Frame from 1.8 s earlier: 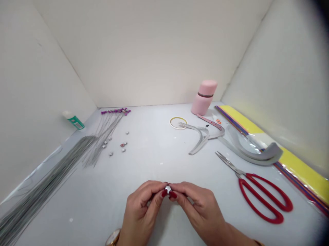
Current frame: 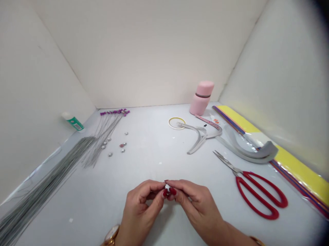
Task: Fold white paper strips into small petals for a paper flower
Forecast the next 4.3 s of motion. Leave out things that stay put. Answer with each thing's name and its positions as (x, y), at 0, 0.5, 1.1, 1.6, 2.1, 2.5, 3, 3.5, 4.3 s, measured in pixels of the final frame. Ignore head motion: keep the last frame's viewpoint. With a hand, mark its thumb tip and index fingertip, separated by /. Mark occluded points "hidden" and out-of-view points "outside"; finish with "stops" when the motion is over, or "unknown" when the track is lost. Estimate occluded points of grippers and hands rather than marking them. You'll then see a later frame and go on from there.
left hand: (166, 192)/(170, 189) (164, 194)/(171, 190) (164, 193)/(168, 197) (167, 186)/(169, 199) (163, 191)/(169, 189) (164, 194)/(171, 191) (165, 195)/(171, 195) (167, 192)/(171, 188) (163, 193)/(169, 190)
right hand: (174, 191)/(165, 186) (175, 191)/(167, 187) (174, 192)/(165, 190) (171, 186)/(172, 195) (171, 193)/(166, 189) (174, 192)/(165, 187) (174, 192)/(164, 189) (174, 189)/(167, 188) (174, 191)/(165, 189)

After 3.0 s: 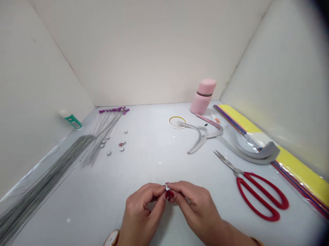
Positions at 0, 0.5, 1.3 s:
left hand: (165, 196)/(171, 196) (167, 193)/(170, 188) (163, 194)/(168, 191)

